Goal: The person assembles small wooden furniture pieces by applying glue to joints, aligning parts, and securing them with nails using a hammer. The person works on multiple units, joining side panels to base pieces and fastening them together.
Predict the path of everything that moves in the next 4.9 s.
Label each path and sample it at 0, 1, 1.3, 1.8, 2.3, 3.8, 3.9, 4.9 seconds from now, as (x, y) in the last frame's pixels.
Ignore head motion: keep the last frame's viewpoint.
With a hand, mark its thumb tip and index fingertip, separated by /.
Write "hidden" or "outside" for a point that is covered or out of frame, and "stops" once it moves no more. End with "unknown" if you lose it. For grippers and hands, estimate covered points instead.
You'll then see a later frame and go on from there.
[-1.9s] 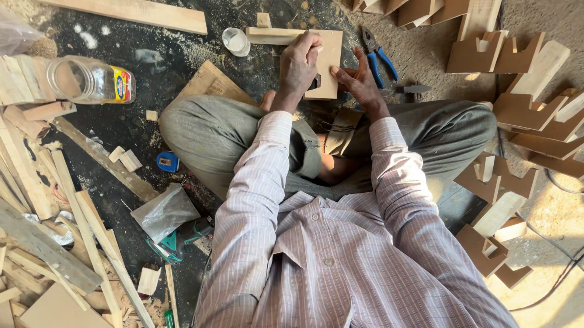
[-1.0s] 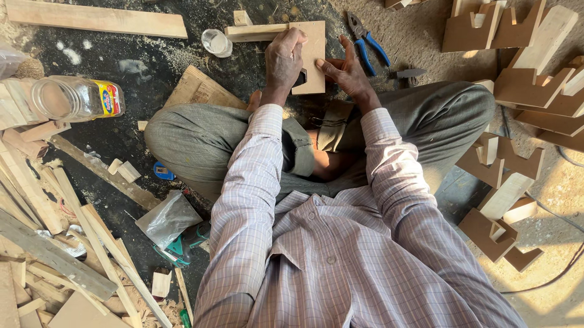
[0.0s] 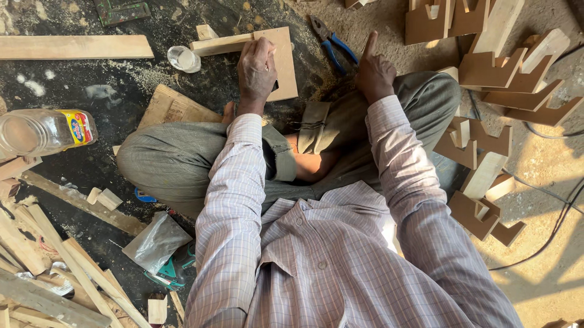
hammer with wooden handle: hidden outside (389, 22) (334, 98) (314, 56) (296, 57) (304, 53) (308, 53)
left hand: (272, 45)/(270, 46) (267, 41)/(259, 32) (268, 41)/(260, 32) (264, 42)/(256, 34) (264, 41)/(255, 32) stops
right hand: (366, 70)/(379, 25) outside outside (309, 87)/(321, 63) (310, 81)/(323, 46) (298, 79)/(303, 44) (301, 71)/(311, 35) (305, 75)/(316, 40)

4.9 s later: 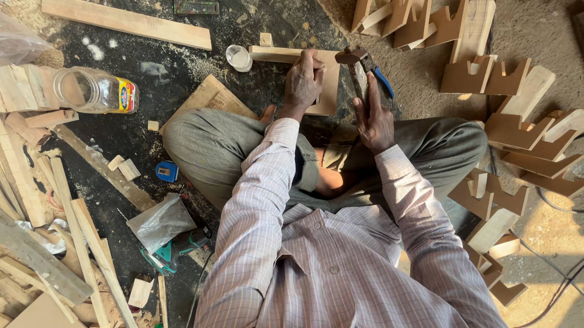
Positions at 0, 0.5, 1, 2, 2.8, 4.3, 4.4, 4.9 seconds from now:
wooden stand with notched side panels: (314, 77) (313, 73) (314, 73) (314, 76) (312, 79) (311, 83) (310, 85) (327, 82)
hammer with wooden handle: (360, 82) (351, 81) (354, 75) (346, 79) (358, 70) (370, 90) (366, 94) (373, 106)
left hand: (325, 65)/(318, 49) (336, 93)/(314, 38) (335, 92)/(314, 43) (334, 93)/(315, 44) (335, 96)/(314, 47) (316, 111)/(313, 58) (295, 97)/(315, 47) (334, 80)/(333, 31)
right hand: (356, 100)/(375, 73) (352, 98)/(370, 70) (353, 94)/(368, 66) (349, 99)/(359, 72) (357, 86)/(375, 60) (366, 102)/(378, 88) (364, 104)/(373, 89) (360, 100)/(387, 81)

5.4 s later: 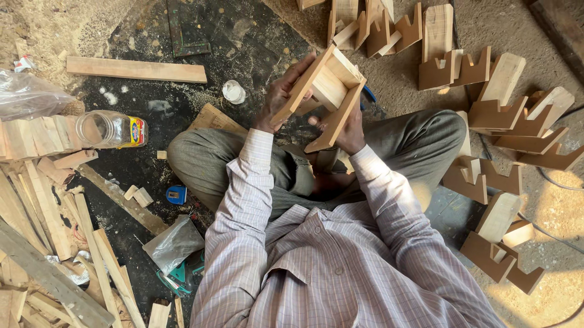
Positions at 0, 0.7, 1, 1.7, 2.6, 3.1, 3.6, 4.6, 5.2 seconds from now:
wooden stand with notched side panels: (321, 96) (329, 107) (336, 113) (332, 118) (308, 112) (325, 89) (314, 64) (316, 80) (310, 91)
left hand: (312, 93)/(309, 55) (323, 115)/(310, 72) (327, 115)/(290, 78) (323, 115)/(291, 88) (249, 134)/(262, 113) (297, 103)/(314, 101) (279, 103)/(289, 90) (222, 176)/(200, 169) (170, 197)/(151, 195)
right hand: (309, 121)/(341, 75) (330, 109)/(333, 98) (339, 121)/(338, 116) (339, 111)/(337, 118) (317, 113)/(337, 80) (318, 107)/(305, 101) (328, 98)/(335, 82) (306, 90)/(312, 83) (296, 103)/(295, 95)

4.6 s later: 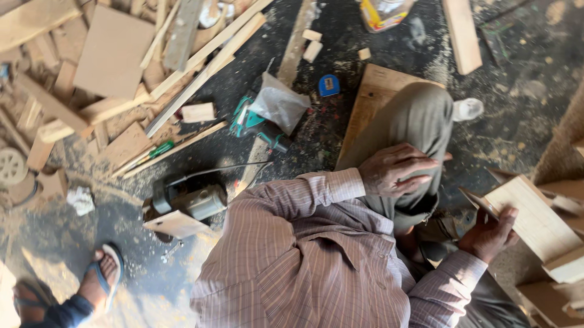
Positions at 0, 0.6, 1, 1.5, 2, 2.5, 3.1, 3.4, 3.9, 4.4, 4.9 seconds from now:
wooden stand with notched side panels: (531, 221) (522, 222) (517, 197) (514, 157) (524, 160) (526, 204) (544, 215) (537, 198) (534, 191) (537, 193) (538, 196)
small pinkish wooden block: hidden hidden hidden outside outside (433, 19) (488, 172) (485, 165) stops
left hand: (427, 180)/(439, 162) (389, 135)/(388, 116) outside outside outside (432, 36)/(442, 21) (480, 159)/(484, 159) (488, 157)/(488, 159) (486, 156)/(487, 161) (491, 159)/(490, 162) (490, 158)/(490, 153)
right hand: (518, 215)/(519, 213) (505, 212)/(502, 201) (501, 189)/(497, 189) (493, 146)/(497, 145) (507, 157)/(504, 149) (508, 199)/(511, 189) (534, 213)/(533, 200) (530, 192)/(524, 185) (523, 184)/(515, 180) (525, 186)/(522, 181) (524, 193)/(517, 188)

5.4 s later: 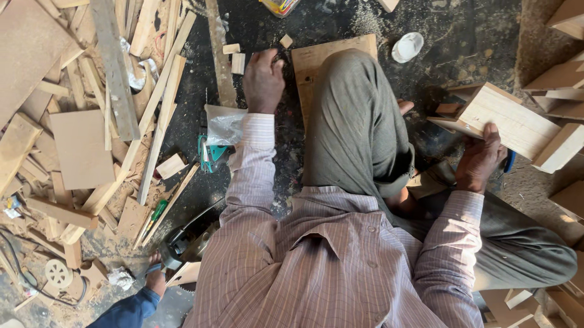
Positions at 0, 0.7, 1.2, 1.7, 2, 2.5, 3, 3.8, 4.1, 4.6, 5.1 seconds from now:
wooden stand with notched side panels: (513, 125) (503, 125) (508, 128) (509, 128) (523, 133) (529, 134) (529, 134) (504, 126) (496, 125) (499, 126) (508, 125)
left hand: (281, 60)/(275, 50) (253, 119)/(259, 114) (257, 112)/(259, 109) (365, 96)/(374, 88) (496, 115)/(509, 110) (494, 117)/(503, 119) (497, 119)/(508, 117) (281, 126)/(281, 122) (257, 115)/(258, 110) (260, 123)/(260, 111) (266, 114)/(267, 114)
right hand: (497, 126)/(491, 124) (493, 131)/(484, 124) (491, 129)/(485, 121) (490, 129)/(479, 130) (493, 130)/(484, 127) (498, 133)/(485, 131) (497, 134)/(488, 129) (493, 129)/(486, 127) (492, 127)/(491, 130) (490, 130)/(484, 130) (490, 129)/(488, 123)

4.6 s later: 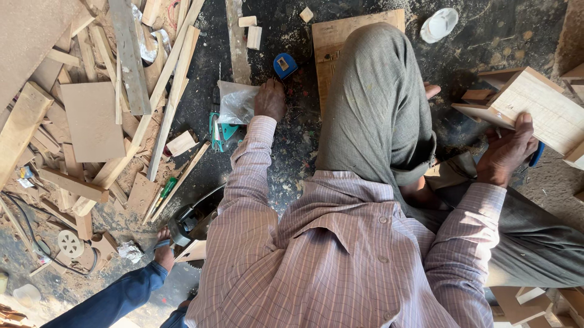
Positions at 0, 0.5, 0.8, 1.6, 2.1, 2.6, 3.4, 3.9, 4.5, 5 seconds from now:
wooden stand with notched side panels: (540, 112) (550, 112) (551, 114) (570, 120) (570, 121) (569, 121) (580, 121) stops
hammer with wooden handle: hidden hidden hidden hidden hidden hidden (515, 167) (523, 169) (562, 176) (575, 147)
left hand: (277, 99)/(278, 87) (285, 91)/(286, 90) (294, 88)/(289, 81) (532, 101)/(540, 103) (531, 103)/(542, 105) (529, 105)/(539, 106) (540, 108)/(545, 105) (534, 108)/(544, 103) (531, 108)/(549, 96) (532, 106)/(550, 93)
right hand: (530, 117)/(522, 117) (530, 115)/(526, 110) (532, 117)/(522, 114) (533, 117)/(516, 119) (537, 120)/(520, 118) (535, 120)/(518, 118) (532, 143)/(557, 146) (515, 175)/(520, 185) (531, 193)/outside (543, 170)/outside

